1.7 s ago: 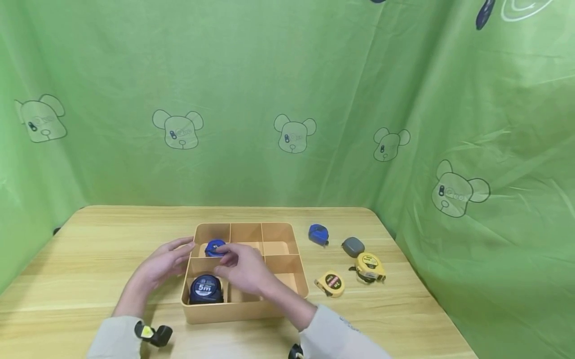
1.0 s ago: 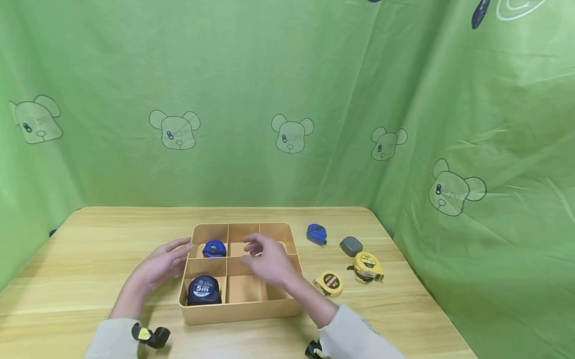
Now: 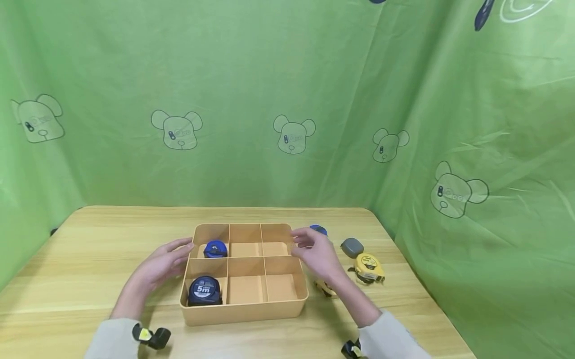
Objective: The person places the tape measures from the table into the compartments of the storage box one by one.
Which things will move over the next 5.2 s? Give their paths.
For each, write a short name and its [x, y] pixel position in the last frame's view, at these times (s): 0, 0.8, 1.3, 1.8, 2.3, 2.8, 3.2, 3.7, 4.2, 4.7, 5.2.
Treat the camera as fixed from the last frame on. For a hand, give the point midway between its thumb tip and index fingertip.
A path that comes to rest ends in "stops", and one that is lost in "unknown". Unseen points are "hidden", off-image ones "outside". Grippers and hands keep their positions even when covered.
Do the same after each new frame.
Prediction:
right hand: [306, 241] [322, 244] [327, 250] [331, 262] [335, 271] [338, 278] [339, 284] stops

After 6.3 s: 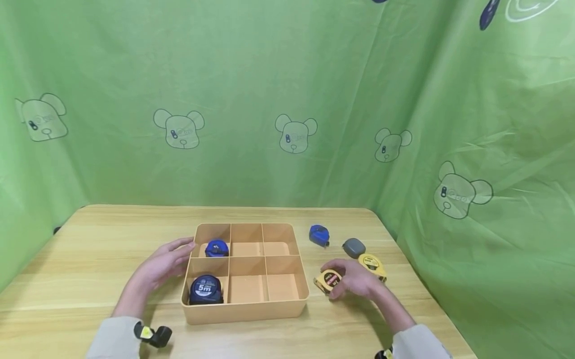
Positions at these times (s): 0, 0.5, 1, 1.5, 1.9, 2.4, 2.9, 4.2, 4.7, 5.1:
small yellow tape measure with red and black label: [329, 281] [327, 274] [326, 266] [322, 259] [321, 255] [320, 250] [318, 244] [305, 235] [300, 233] [296, 231]
right hand: [340, 281] [338, 275] [336, 267] [333, 260] [333, 256] [332, 251] [329, 245] [318, 234] [312, 232] [308, 231]

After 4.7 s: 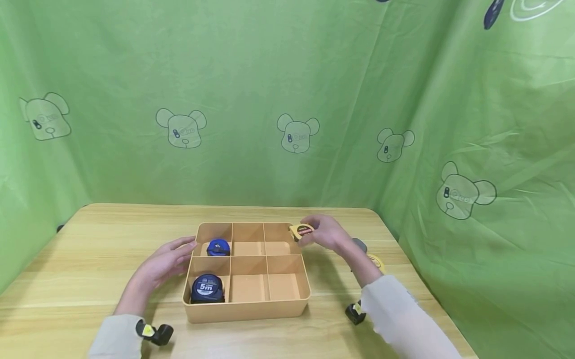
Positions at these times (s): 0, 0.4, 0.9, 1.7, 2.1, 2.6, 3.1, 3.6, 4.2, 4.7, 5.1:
small yellow tape measure with red and black label: [302, 232] [298, 231] [293, 232] [283, 231] [280, 230] [274, 229] [263, 229] [255, 231] [249, 233] [246, 236] [245, 237]
right hand: [314, 232] [310, 231] [305, 232] [296, 230] [292, 229] [286, 229] [275, 229] [268, 231] [262, 234] [259, 238] [258, 238]

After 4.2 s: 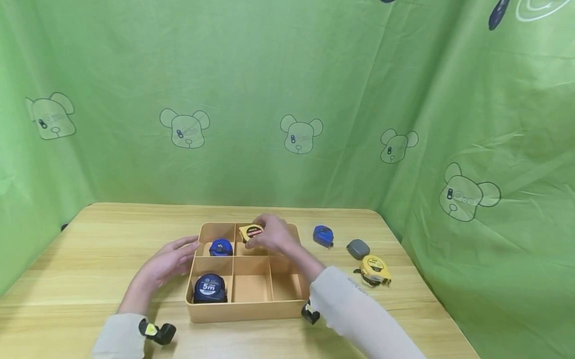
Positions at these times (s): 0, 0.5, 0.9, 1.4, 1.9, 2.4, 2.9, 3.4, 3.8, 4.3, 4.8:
right hand: [265, 235] [262, 238] [261, 239] [261, 239] [261, 241] stops

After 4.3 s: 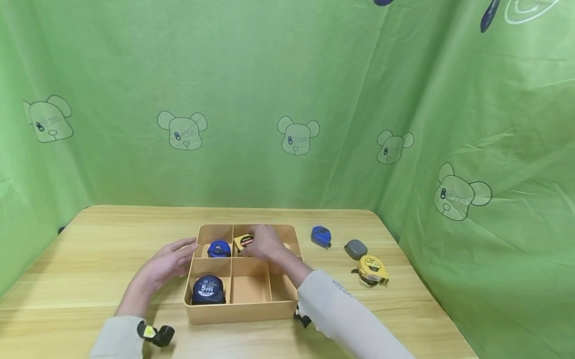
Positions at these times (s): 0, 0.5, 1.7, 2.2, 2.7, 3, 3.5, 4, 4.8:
small yellow tape measure with red and black label: [245, 242] [245, 244] hidden hidden [248, 254] stops
right hand: [258, 245] [258, 245] [258, 242] [259, 240] [262, 237] [265, 235] [275, 229] [287, 226] [314, 221]

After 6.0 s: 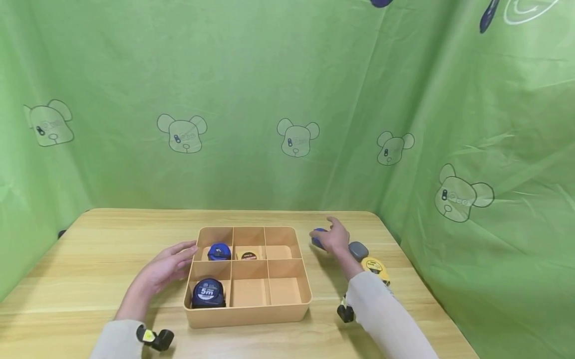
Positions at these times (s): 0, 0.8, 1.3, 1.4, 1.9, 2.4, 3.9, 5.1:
right hand: [334, 224] [333, 230] [332, 233] [332, 233] [332, 234] [333, 234] [334, 236] [336, 231]

